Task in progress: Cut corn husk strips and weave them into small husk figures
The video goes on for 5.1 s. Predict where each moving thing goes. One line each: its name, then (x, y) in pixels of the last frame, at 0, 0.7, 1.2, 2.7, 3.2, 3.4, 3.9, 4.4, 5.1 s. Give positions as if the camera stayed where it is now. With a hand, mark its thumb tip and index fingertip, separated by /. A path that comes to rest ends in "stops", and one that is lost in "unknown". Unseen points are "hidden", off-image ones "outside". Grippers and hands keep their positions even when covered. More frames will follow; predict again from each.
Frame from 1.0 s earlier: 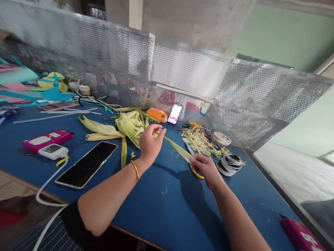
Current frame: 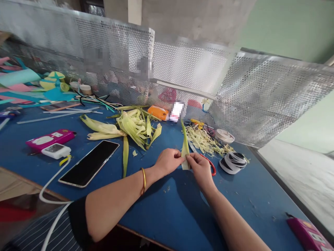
narrow green corn husk strip: (185, 148) (186, 145) (185, 145) (189, 147) (184, 147) (182, 147) (187, 151) (187, 152) (194, 154)
right hand: (185, 154)/(186, 161) (182, 159)/(183, 163) (182, 158)/(183, 163) (188, 157)/(189, 163) (183, 161)/(183, 164) (185, 160)/(187, 166) (183, 156)/(188, 164) (183, 159)/(186, 166) (186, 153)/(187, 159)

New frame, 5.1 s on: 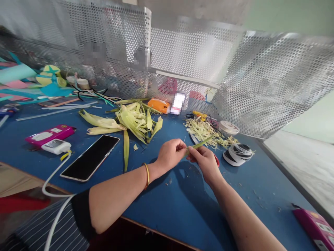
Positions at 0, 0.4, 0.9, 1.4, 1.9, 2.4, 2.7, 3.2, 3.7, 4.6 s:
narrow green corn husk strip: (196, 146) (190, 147) (188, 146) (189, 145) (188, 143) (192, 144) (194, 145) (189, 146) (190, 149) (193, 149)
left hand: (186, 150)/(185, 151) (189, 152)/(186, 153) (189, 149)/(182, 152) (189, 148)/(182, 151) (184, 147)/(182, 151) (184, 149)/(182, 154) (183, 150)/(183, 154) (188, 152)/(185, 155) (189, 152)/(184, 158) (190, 154)/(184, 160)
right hand: (187, 146)/(189, 152) (187, 148)/(189, 153) (185, 150)/(188, 158) (188, 150)/(190, 157) (187, 150)/(190, 157) (189, 146)/(191, 153) (192, 148)/(193, 152) (189, 149)/(193, 155) (193, 149)/(193, 148) (199, 151)/(200, 143)

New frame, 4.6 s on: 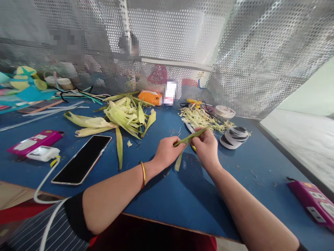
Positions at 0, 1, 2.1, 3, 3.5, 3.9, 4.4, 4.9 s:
narrow green corn husk strip: (188, 139) (186, 137) (184, 135) (185, 136) (182, 140) (181, 141) (181, 145) (182, 145)
left hand: (185, 144)/(180, 151) (182, 138)/(181, 150) (179, 138)/(176, 149) (180, 139)/(179, 150) (181, 135)/(180, 143) (177, 136)/(175, 144) stops
right hand: (194, 140)/(195, 131) (185, 136)/(186, 143) (180, 138)/(182, 146) (184, 137)/(189, 146) (180, 141)/(186, 149) (179, 141)/(186, 150) (182, 139)/(185, 147) (181, 140)/(185, 148)

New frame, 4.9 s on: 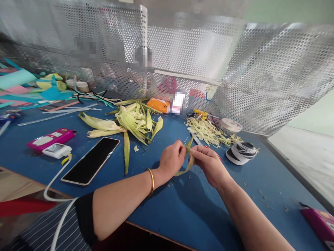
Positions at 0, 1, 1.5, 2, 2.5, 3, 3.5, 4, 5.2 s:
narrow green corn husk strip: (189, 155) (179, 158) (194, 148) (192, 149) (191, 148) (190, 151) (191, 149) (191, 144) (192, 144)
left hand: (184, 148)/(183, 153) (183, 142)/(181, 150) (193, 152)/(190, 155) (194, 150)/(190, 153) (194, 148)/(192, 153) (192, 150)/(189, 155) (193, 147)/(192, 152) (190, 144)/(188, 149) (191, 144)/(186, 150)
right hand: (190, 150)/(193, 159) (180, 157)/(184, 163) (195, 146)/(196, 152) (190, 150)/(195, 157) (190, 150)/(192, 157) (188, 149)/(192, 158) (191, 149)/(192, 156) (195, 147)/(194, 151) (197, 144)/(197, 149)

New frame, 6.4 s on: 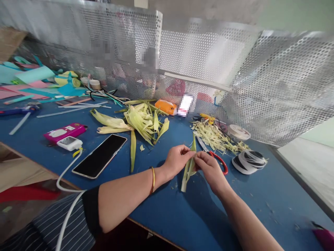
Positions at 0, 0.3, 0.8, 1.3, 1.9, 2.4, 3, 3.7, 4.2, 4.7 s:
narrow green corn husk strip: (190, 163) (195, 159) (195, 157) (191, 166) (196, 168) (181, 163) (197, 166) (201, 175) (204, 174) (201, 173)
left hand: (195, 153)/(191, 156) (198, 152)/(192, 157) (192, 151)/(189, 156) (193, 156)/(191, 161) (190, 153)/(192, 157) (188, 150)/(188, 154) (188, 146)/(191, 154) (192, 157)/(190, 157) (201, 176)/(199, 176) (206, 171)/(202, 178)
right hand: (191, 157)/(195, 162) (195, 158)/(197, 163) (198, 158)/(200, 164) (197, 153)/(200, 161) (195, 157)/(199, 167) (211, 171)/(213, 180) (206, 149)/(208, 156) (202, 151)/(201, 153) (208, 148)/(205, 150) (206, 150)/(207, 150)

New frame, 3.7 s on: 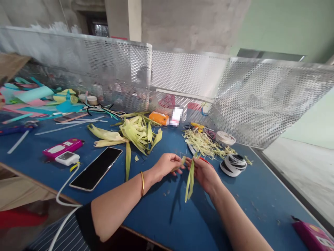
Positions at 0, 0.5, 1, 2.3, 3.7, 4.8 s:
narrow green corn husk strip: (190, 178) (190, 175) (187, 175) (179, 178) (176, 174) (176, 174)
broad green corn husk leaf: hidden hidden hidden (139, 130) (183, 146) (177, 151)
left hand: (184, 162)/(181, 162) (190, 179)/(189, 179) (195, 174)/(192, 181) (153, 136)/(147, 137) (182, 152)/(177, 151) (179, 154)/(176, 154)
right hand: (192, 156)/(192, 158) (195, 153)/(194, 155) (193, 155)/(195, 155) (190, 162)/(193, 156) (187, 156)/(182, 157) (189, 144)/(189, 152)

